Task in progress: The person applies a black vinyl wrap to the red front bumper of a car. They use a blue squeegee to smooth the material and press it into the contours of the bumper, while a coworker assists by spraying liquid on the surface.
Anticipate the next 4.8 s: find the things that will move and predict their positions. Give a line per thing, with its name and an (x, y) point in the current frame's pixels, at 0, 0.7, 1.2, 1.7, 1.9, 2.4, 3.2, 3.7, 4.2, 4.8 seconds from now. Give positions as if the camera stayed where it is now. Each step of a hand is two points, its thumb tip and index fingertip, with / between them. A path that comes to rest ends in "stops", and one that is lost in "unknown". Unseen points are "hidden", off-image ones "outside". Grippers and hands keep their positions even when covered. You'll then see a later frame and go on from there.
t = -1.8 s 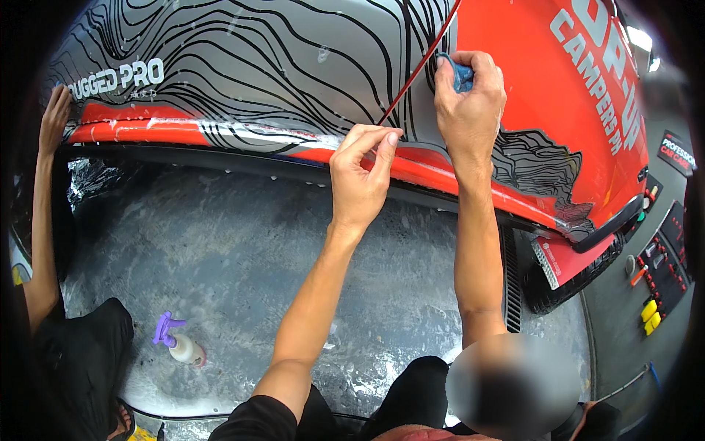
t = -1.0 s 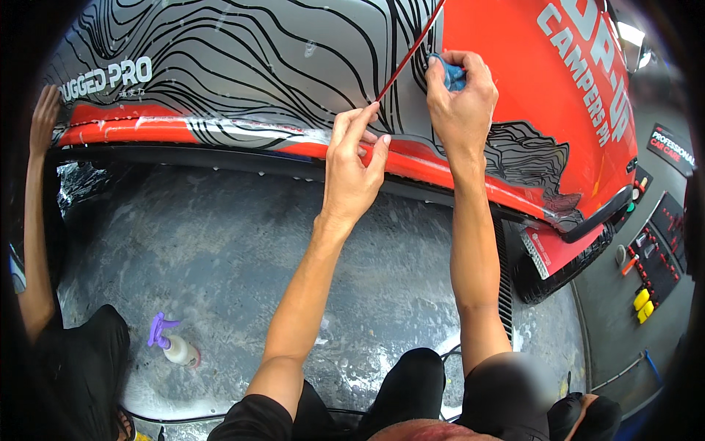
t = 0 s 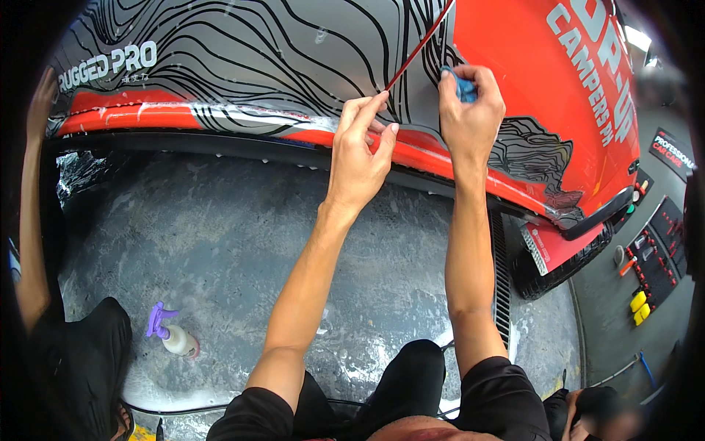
blue clay lump: (464, 87) (454, 83) (451, 73) (448, 64) (450, 61) (452, 72) (448, 157) (443, 178) (438, 175) (433, 169)
left hand: (395, 127)/(388, 92) (395, 125)/(389, 92) (397, 125)/(390, 92) (395, 125)/(389, 92) (396, 124)/(390, 92) (395, 126)/(391, 93) (447, 155)/(448, 128) (440, 168)/(447, 154) (440, 158)/(433, 151) (429, 175)/(430, 163)
right hand: (445, 72)/(453, 73) (437, 69)/(444, 68) (433, 61)/(441, 62) (431, 57)/(437, 60) (432, 52)/(439, 55) (431, 52)/(440, 58) (464, 138)/(457, 134) (460, 153)/(446, 153) (421, 189)/(437, 148) (411, 168)/(421, 148)

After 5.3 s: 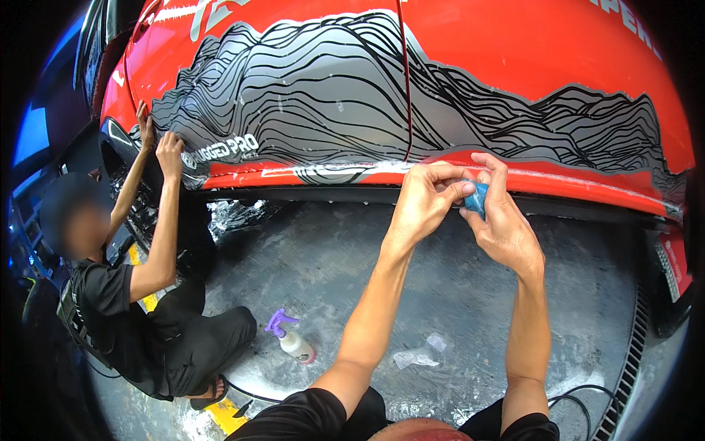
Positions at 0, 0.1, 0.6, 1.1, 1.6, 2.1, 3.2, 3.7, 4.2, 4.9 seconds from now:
blue clay lump: (476, 198) (472, 201) (463, 175) (476, 174) (478, 174) (477, 174) (496, 90) (481, 87) (480, 85) (488, 89)
left hand: (475, 191)/(474, 180) (472, 191)/(472, 186) (448, 160)/(447, 161) (459, 174)/(460, 157) (465, 169)/(470, 161) (458, 166)/(465, 162) (446, 158)/(450, 154) (442, 159)/(445, 155) unknown
right hand: (470, 210)/(478, 158) (462, 214)/(471, 159) (447, 183)/(456, 164) (462, 172)/(462, 166) (461, 175)/(475, 169) (462, 172)/(474, 164) (476, 90)/(485, 84) (468, 87)/(479, 79) stops

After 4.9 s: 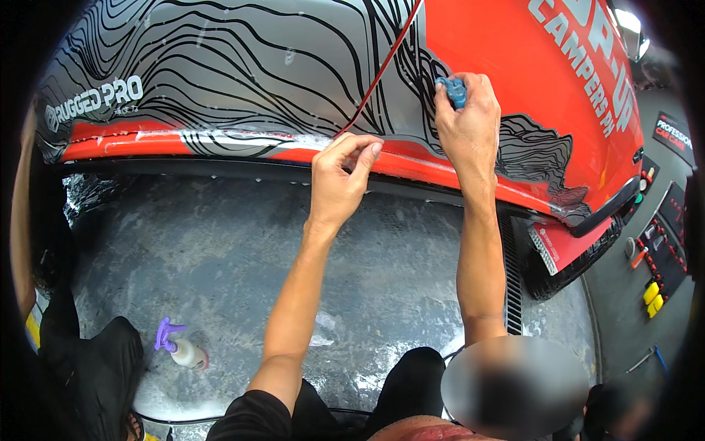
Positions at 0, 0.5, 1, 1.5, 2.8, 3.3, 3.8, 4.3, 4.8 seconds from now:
blue clay lump: (454, 92) (455, 89) (455, 77) (453, 76) (456, 86) (465, 110) (465, 110) (459, 115) (454, 115)
right hand: (437, 79)/(449, 78) (441, 82)/(453, 79) (440, 74)/(456, 71) (438, 77)/(453, 70) (446, 87)/(459, 83) (452, 104)/(466, 97) (451, 100)/(462, 102) (441, 100)/(450, 102) (439, 100)/(446, 106)

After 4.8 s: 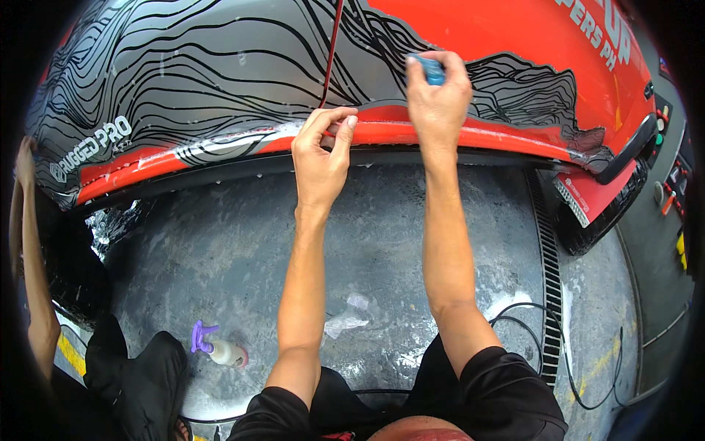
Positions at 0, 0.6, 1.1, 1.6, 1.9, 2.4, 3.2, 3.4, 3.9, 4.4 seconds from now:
blue clay lump: (431, 69) (417, 68) (442, 104) (429, 144) (422, 145) (460, 111) (451, 97) (454, 92) (464, 86) (453, 89)
left hand: (353, 120)/(353, 114) (356, 122)/(356, 116) (391, 127)/(390, 119) (418, 138)/(414, 126) (403, 129)/(411, 122) (382, 113)/(380, 103) (386, 130)/(389, 122) stops
right hand: (410, 59)/(420, 63) (401, 61)/(410, 62) (422, 89)/(430, 94) (431, 119)/(428, 125) (427, 129)/(415, 130) (446, 109)/(458, 100) (436, 90)/(446, 87) (439, 84)/(449, 82) (443, 78)/(458, 78) (442, 77)/(460, 78)

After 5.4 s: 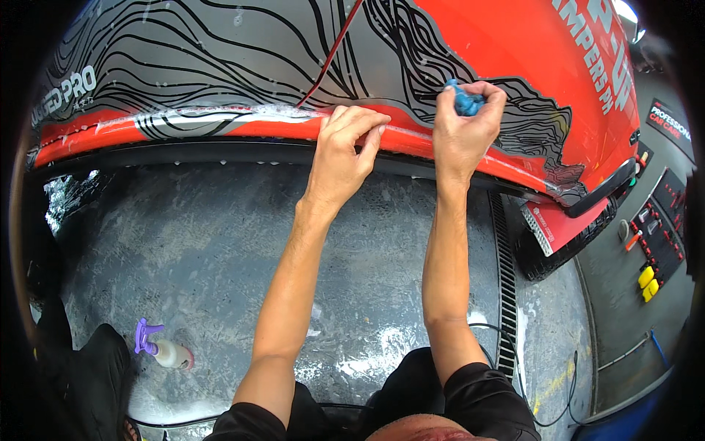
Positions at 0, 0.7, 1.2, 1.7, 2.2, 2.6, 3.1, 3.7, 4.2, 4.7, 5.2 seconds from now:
blue clay lump: (465, 101) (456, 129) (458, 114) (457, 115) (457, 111) (456, 112) (456, 111) (458, 113) (466, 120) (466, 103) (470, 102)
right hand: (456, 84)/(476, 90) (464, 102)/(467, 106) (451, 87)/(450, 95) (451, 86)/(450, 95) (449, 85)/(449, 95) (450, 86)/(448, 94) (450, 87)/(448, 95) (449, 85)/(448, 95) (476, 97)/(473, 97) (450, 86)/(459, 89) (456, 86)/(464, 89)

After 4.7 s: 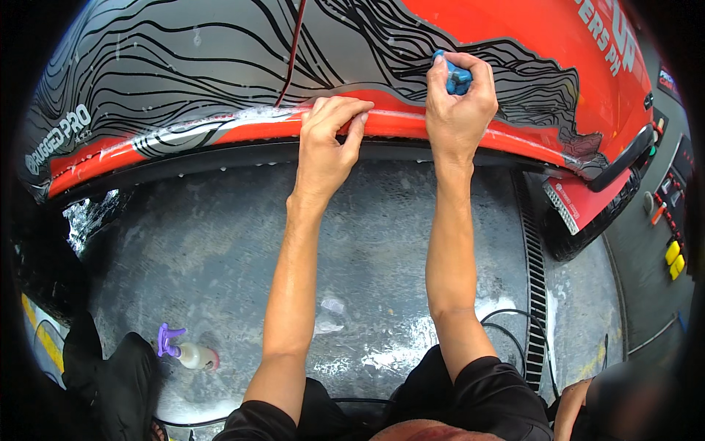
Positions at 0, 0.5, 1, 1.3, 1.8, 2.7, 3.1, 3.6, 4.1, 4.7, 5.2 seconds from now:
blue clay lump: (455, 75) (459, 74) (441, 83) (455, 79) (458, 78) (456, 78) (454, 75) (449, 62) (420, 62) (418, 59) (448, 65)
right hand: (434, 60)/(445, 62) (441, 59)/(450, 61) (432, 65)/(440, 66) (437, 64)/(444, 64) (440, 63)/(446, 65) (438, 61)/(444, 65) (433, 61)/(440, 63) (424, 47)/(431, 48) (403, 43)/(412, 44) (404, 51)/(412, 54) (433, 50)/(440, 52)

